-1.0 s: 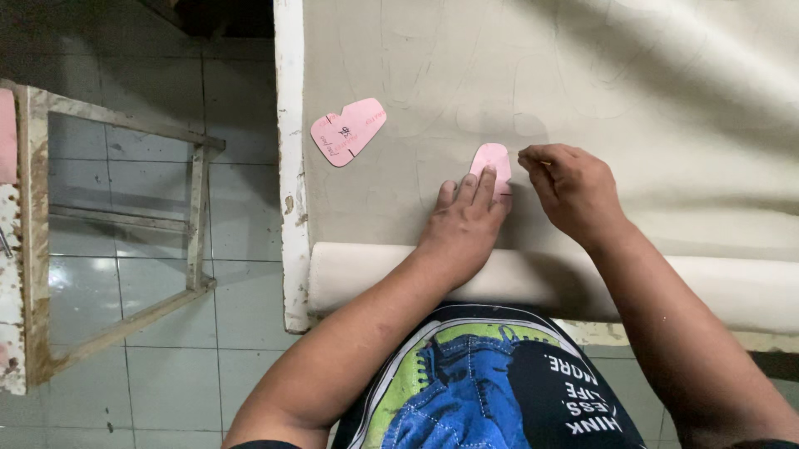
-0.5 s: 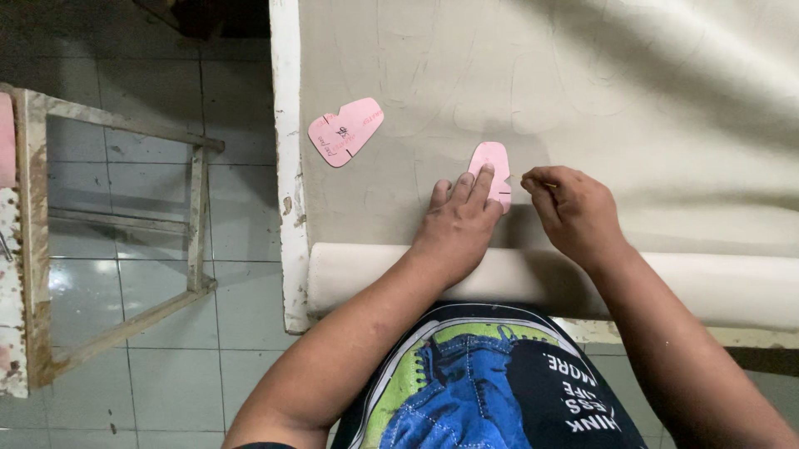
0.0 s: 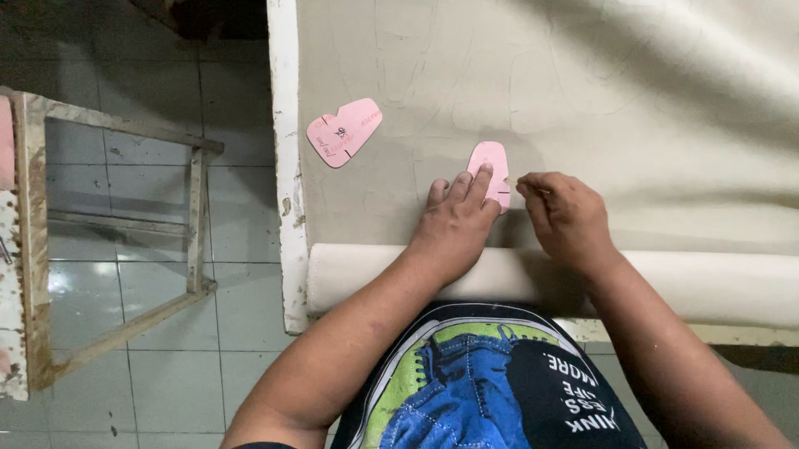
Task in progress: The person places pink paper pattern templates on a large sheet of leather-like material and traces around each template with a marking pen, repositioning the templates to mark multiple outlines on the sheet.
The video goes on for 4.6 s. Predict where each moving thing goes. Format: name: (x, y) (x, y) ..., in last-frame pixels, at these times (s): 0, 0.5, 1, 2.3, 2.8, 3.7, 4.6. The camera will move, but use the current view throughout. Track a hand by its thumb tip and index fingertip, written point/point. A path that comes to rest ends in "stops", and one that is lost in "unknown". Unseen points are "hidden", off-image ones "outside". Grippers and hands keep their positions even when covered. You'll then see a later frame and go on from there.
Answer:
thin marking pen: (524, 186) (525, 194) (527, 202) (527, 203) (518, 200) (524, 217) (497, 221)
left hand: (488, 218)/(490, 205) (483, 220)/(486, 211) (479, 218)/(485, 212) (474, 214)/(484, 211) (471, 212)/(484, 207) (470, 208)/(475, 194) (462, 201)/(480, 192)
right hand: (521, 190)/(524, 184) (528, 199)/(527, 192) (529, 208)/(531, 202) (529, 208)/(528, 201) (518, 206)/(520, 198) (525, 224)/(525, 217) (501, 230)/(498, 223)

